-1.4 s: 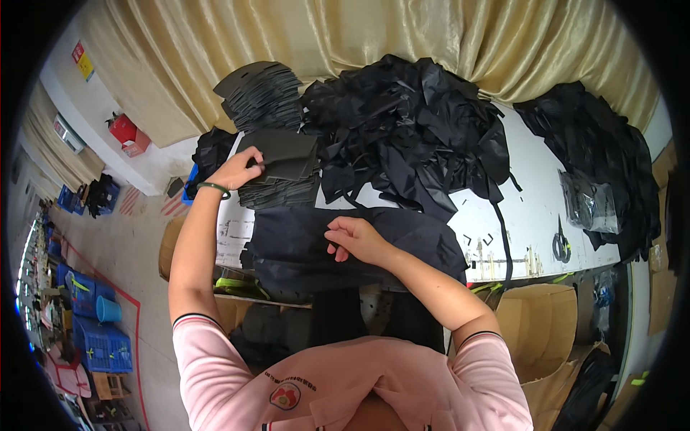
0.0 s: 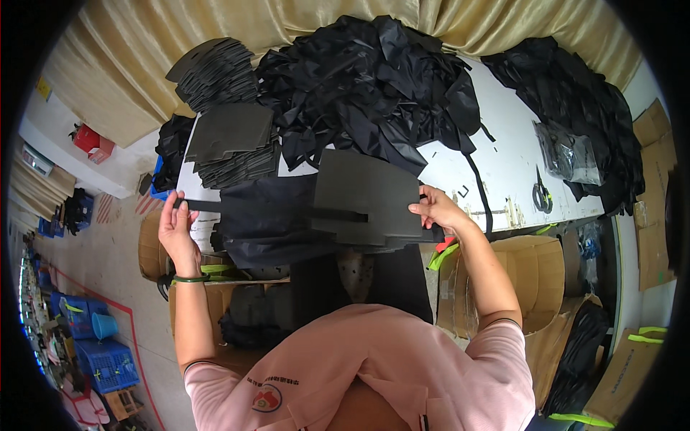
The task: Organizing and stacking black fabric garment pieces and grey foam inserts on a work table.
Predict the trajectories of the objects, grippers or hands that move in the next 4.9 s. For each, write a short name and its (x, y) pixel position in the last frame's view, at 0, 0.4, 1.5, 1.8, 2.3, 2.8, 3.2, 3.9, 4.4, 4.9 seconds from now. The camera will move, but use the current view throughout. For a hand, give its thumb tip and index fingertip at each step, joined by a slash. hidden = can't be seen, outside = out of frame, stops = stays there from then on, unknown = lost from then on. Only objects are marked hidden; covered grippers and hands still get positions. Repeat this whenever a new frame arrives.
grey foam insert: (367, 197) (381, 203) (377, 204) (381, 205) (383, 203) (381, 208) stops
black fabric piece with strap: hidden hidden (391, 146) (391, 146) (393, 149) (337, 134) (308, 150) (267, 203) (267, 198) (311, 178)
left hand: (183, 205)/(175, 192) (202, 218)/(193, 211) (368, 235)/(376, 229) (367, 238)/(383, 239) (374, 270)/(386, 229) (315, 176)/(316, 161) (306, 126)/(304, 110) (252, 160)/(257, 155) (237, 153)/(239, 145) (284, 162)/(294, 135)
right hand: (408, 207)/(410, 201) (420, 210)/(422, 204) (422, 213)/(423, 200) (424, 212)/(424, 199) (406, 169)/(410, 160) (323, 177)/(318, 156) (320, 234)/(307, 220) (329, 190)/(301, 167) (312, 194)/(321, 170) (317, 131)/(316, 117)

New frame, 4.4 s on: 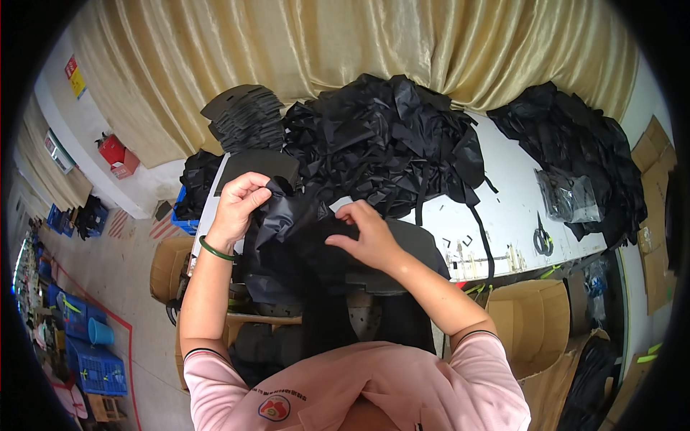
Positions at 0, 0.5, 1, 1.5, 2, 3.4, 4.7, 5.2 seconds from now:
black fabric piece with strap: (293, 237) (336, 222) (363, 210) (346, 214) (344, 256) (333, 257) (333, 276) (324, 258)
grey foam insert: (257, 165) (257, 165) (257, 165) (257, 165) (257, 165) (263, 166) (339, 202) (398, 248)
left hand: (271, 194)/(273, 187) (312, 207)/(321, 185) (324, 243)/(336, 227) (225, 228)/(223, 223) (245, 274)/(249, 261) (230, 192)/(231, 184) (274, 234)/(270, 203) (204, 250)/(199, 245)
right hand: (332, 238)/(341, 217) (343, 183)/(343, 171) (388, 128)/(388, 119) (438, 159)/(441, 154) (430, 281)/(431, 275) (327, 252)/(328, 254) (380, 220)/(376, 203) (427, 260)/(433, 251)

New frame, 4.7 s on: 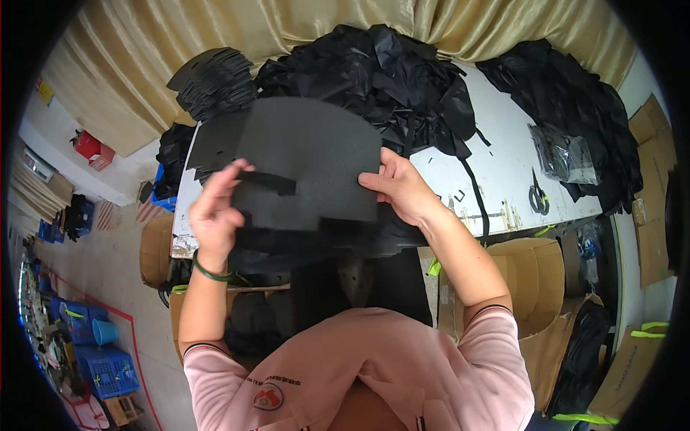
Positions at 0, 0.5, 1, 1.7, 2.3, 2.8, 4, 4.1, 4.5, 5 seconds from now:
black fabric piece with strap: (313, 246) (308, 221) stops
grey foam insert: (308, 164) (385, 208) (382, 209) (374, 215) (374, 209) (385, 235) stops
black fabric piece with strap: hidden hidden hidden hidden (361, 135) (353, 131) (288, 193) (303, 195) (286, 219) (331, 166)
left hand: (243, 206)/(235, 172) (184, 228)/(179, 224) (336, 252)/(362, 257) (357, 238)/(368, 234) (375, 276)/(387, 234) (377, 273)/(384, 230) (267, 140)/(265, 111) (283, 142)/(279, 119) (303, 130)/(292, 120) (317, 190)/(321, 168)
right hand: (363, 178)/(357, 159) (418, 218)/(424, 209) (424, 213)/(424, 204) (417, 224)/(422, 209) (422, 202)/(431, 191) (345, 134)/(352, 130) (367, 156)/(340, 139) (378, 103)/(340, 73) (299, 191)/(265, 114) (355, 70)/(355, 65)

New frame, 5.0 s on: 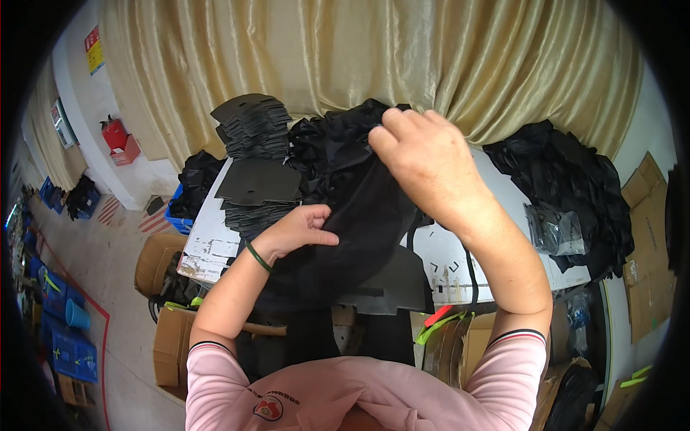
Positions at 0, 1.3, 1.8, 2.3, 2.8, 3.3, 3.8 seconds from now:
black fabric piece with strap: (361, 221) (369, 227) (354, 234) (334, 270) (327, 267) stops
grey foam insert: (259, 181) (259, 181) (259, 181) (259, 181) (259, 181) (262, 181) (307, 187)
left hand: (338, 241)/(344, 224) (327, 262)/(340, 247) (252, 239)/(253, 232) (252, 287)/(256, 273) (332, 300)/(338, 279) (255, 216)/(254, 195) (276, 220)/(281, 203)
right hand: (394, 153)/(395, 149) (438, 142)/(435, 139) (454, 193)/(456, 190) (424, 304)/(418, 302) (330, 258)/(326, 252) (315, 266)/(304, 264) (311, 241)/(309, 238)

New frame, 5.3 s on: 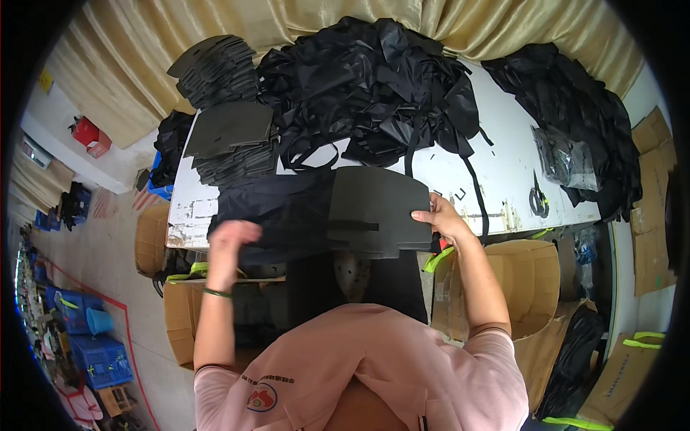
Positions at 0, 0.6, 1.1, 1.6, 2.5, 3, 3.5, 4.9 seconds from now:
black fabric piece with strap: (383, 140) (383, 140) (383, 140) (378, 138) (336, 21) outside (255, 81) (313, 217)
left hand: (226, 230)/(230, 229) (357, 236)/(364, 229) (357, 240)/(372, 240) (363, 275)/(382, 234) (358, 131)/(327, 60) (261, 94)/(257, 79) (244, 161)/(243, 153) (234, 247)/(242, 228)
right hand: (411, 214)/(415, 202) (408, 221)/(412, 203) (412, 217)/(417, 198) (398, 150)/(406, 136) outside unknown

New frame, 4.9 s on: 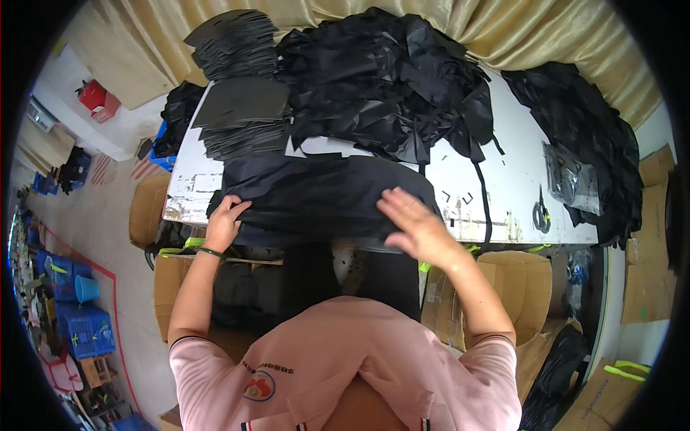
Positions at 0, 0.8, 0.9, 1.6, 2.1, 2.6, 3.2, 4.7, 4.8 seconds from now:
black fabric piece with strap: (326, 200) (310, 197) (311, 199) (318, 203) (320, 204) (315, 223) (305, 203) stops
grey foam insert: (243, 102) (243, 102) (247, 101) (304, 101) (343, 138) (313, 139) (381, 201) stops
left hand: (238, 223)/(249, 204) (249, 137)/(249, 103) (236, 138)/(232, 107) (269, 152)/(271, 130) (277, 179)/(298, 144) (239, 178)/(232, 117) (193, 201)/(185, 191) (369, 267)/(385, 229) (372, 264)/(385, 227)
right hand: (397, 238)/(390, 205) (280, 175)/(274, 169) (287, 175)/(278, 173) (287, 152)/(286, 155) (300, 165)/(298, 161) (377, 164)/(369, 153) (421, 219)/(427, 212) (375, 160)/(384, 143) (352, 147)/(360, 133)

